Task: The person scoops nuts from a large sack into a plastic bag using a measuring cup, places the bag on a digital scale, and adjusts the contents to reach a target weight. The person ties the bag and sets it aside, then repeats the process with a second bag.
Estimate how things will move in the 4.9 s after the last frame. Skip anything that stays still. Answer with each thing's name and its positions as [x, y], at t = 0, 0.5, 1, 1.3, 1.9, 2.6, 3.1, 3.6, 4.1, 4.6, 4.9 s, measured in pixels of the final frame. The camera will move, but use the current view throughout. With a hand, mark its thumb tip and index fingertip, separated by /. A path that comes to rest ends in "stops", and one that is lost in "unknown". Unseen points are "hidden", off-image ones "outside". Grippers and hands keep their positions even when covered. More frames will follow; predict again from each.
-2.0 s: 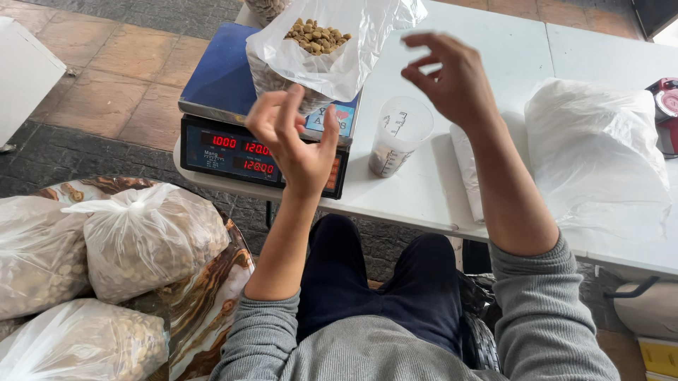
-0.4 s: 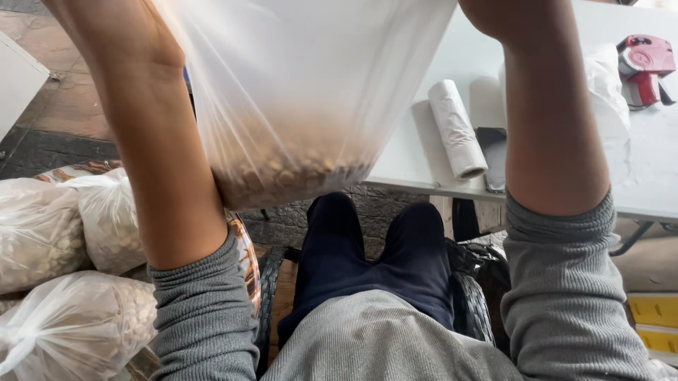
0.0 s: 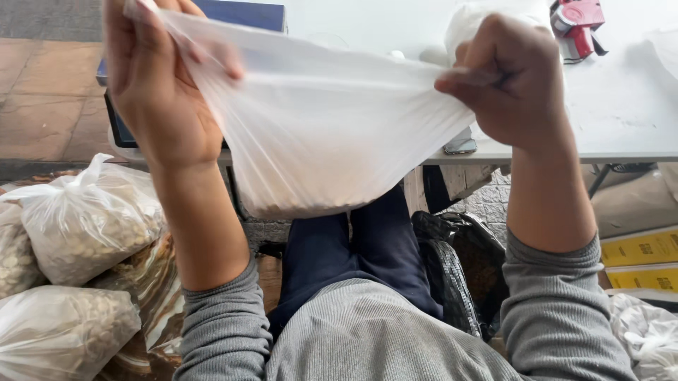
translucent plastic bag of nuts: [316, 132] [379, 211] [379, 223] [377, 224] [370, 213] [391, 223] [386, 228] [387, 232] [386, 238] [384, 236] [382, 233]
left hand: [147, 7]/[163, 14] [316, 151]/[321, 168] [333, 225]/[340, 177] [364, 263]/[346, 202] [333, 201]/[344, 210] [350, 200]/[349, 172] [358, 215]/[356, 193] [358, 208]/[333, 214] [342, 225]/[329, 226] [340, 219]/[327, 219] [338, 218]/[327, 193]
right hand: [433, 80]/[489, 82] [445, 181]/[474, 189] [436, 226]/[446, 191] [405, 260]/[407, 194] [411, 203]/[400, 209] [431, 212]/[433, 184] [432, 208]/[436, 186] [438, 208]/[433, 208] [430, 231]/[451, 236] [431, 215]/[429, 225] [430, 212]/[418, 208]

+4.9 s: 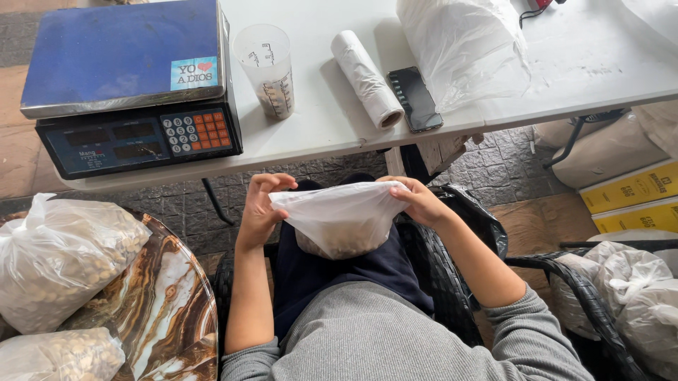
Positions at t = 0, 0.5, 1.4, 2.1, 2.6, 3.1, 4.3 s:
translucent plastic bag of nuts: [341, 220] [337, 224] [347, 234] [343, 243] [342, 238] [342, 236] [342, 222]
left hand: [291, 212]/[278, 188] [285, 203]/[291, 208] [309, 198]/[321, 216] [342, 203]/[350, 189] [355, 226]/[363, 208] [349, 220]/[356, 204] [314, 209]/[309, 219]
right hand: [391, 190]/[380, 187] [386, 187]/[396, 203] [359, 201]/[355, 197] [343, 218]/[334, 210] [343, 203]/[336, 201] [351, 228]/[348, 219] [370, 206]/[355, 200]

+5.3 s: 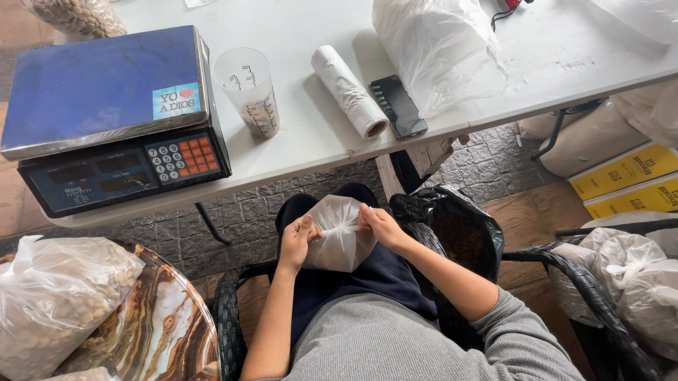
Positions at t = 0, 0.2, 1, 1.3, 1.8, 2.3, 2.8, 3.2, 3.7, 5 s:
left hand: [308, 213]/[309, 239] [332, 236]/[317, 229] [343, 239]/[326, 207] [340, 238]/[328, 209] [332, 237]/[330, 212] [315, 235]/[333, 216] [313, 234]/[331, 220] [313, 234]/[329, 226] [312, 236]/[325, 229] [331, 244]/[321, 246]
right hand: [359, 204]/[367, 226] [347, 239]/[354, 225] [336, 247]/[334, 206] [335, 243]/[335, 208] [341, 231]/[337, 210] [339, 228]/[343, 210] [340, 230]/[337, 203] [340, 228]/[339, 208] [335, 224]/[333, 209] [335, 213]/[334, 205]

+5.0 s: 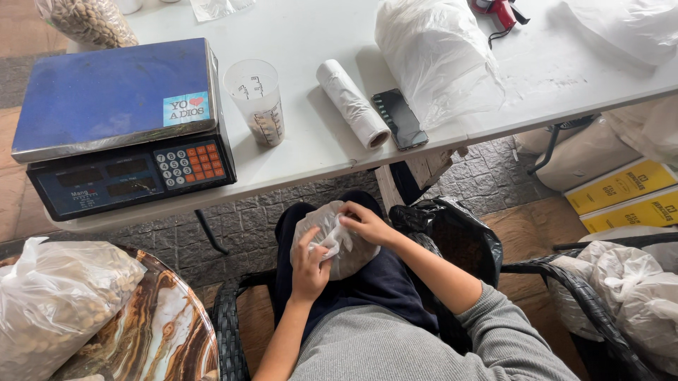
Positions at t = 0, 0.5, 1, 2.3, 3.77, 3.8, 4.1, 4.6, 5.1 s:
left hand: [334, 252]/[324, 254] [337, 255]/[326, 248] [334, 256]/[326, 246] [329, 257]/[324, 253] [330, 237]/[314, 257] [331, 236]/[316, 257] [310, 231]/[304, 256] [333, 252]/[313, 241] [293, 225]/[286, 242]
right hand: [339, 222]/[337, 214] [338, 254]/[336, 223] [334, 250]/[337, 233] [345, 249]/[342, 218] [325, 249]/[318, 228] [324, 245]/[319, 230] [340, 214]/[336, 214] [331, 247]/[322, 227] [357, 205]/[358, 228]

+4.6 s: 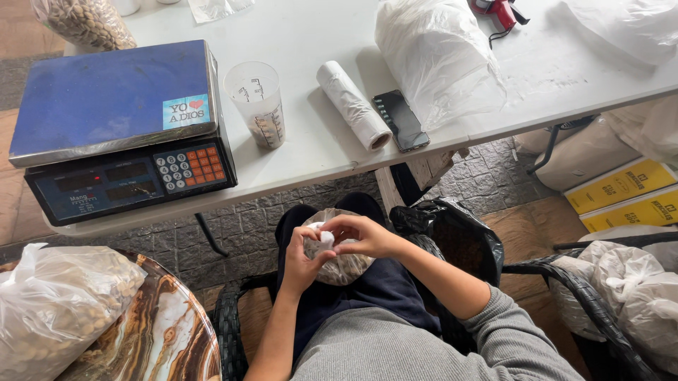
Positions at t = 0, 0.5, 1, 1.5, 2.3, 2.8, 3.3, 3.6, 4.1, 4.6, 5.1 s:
translucent plastic bag of nuts: [338, 250] [336, 249] [338, 246] [338, 256] [338, 261] [338, 260] [335, 263] [335, 261] [333, 258] [331, 254] [316, 258]
left hand: [334, 254]/[314, 243] [293, 227]/[286, 244] [280, 233]/[268, 254] [316, 237]/[308, 236] [331, 222]/[333, 232] [343, 235]/[335, 248] [332, 231]/[327, 241] [321, 223]/[321, 238] [310, 228]/[319, 242] [298, 237]/[303, 256] [290, 243]/[290, 262]
right hand: [332, 249]/[322, 229] [358, 207]/[358, 229] [389, 190]/[390, 213] [360, 196]/[362, 219] [336, 240]/[338, 229] [335, 225]/[339, 221] [347, 250]/[331, 235] [332, 241]/[332, 232] [347, 220]/[356, 224] [358, 202]/[364, 220] [325, 207]/[338, 228]

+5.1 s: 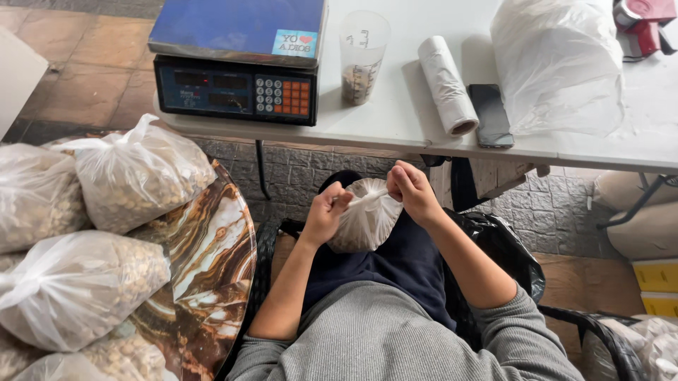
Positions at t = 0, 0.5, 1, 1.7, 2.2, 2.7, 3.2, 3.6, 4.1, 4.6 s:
translucent plastic bag of nuts: [362, 217] [322, 195] [162, 182] [98, 205] [156, 175] stops
large white plastic bag of bags: [556, 64] [556, 64] [556, 64] [556, 64] [556, 64] [556, 64] [556, 64] [569, 32] [567, 48] [596, 53]
left hand: [348, 191]/[342, 208] [304, 189]/[303, 189] outside [2, 200]/outside [155, 139]/[151, 129] [391, 131]/[388, 132] [518, 132]/[522, 126] [565, 86]/[591, 67] [543, 76]/[574, 57] [542, 80]/[592, 38]
right hand: [393, 166]/[398, 191] [326, 184]/[334, 203] [157, 283]/[117, 236] [135, 262]/[83, 241] [235, 193]/[216, 164] [397, 143]/[399, 121] [562, 118]/[564, 108] [572, 62]/[594, 48] [566, 71]/[593, 53] [611, 68]/[602, 73]

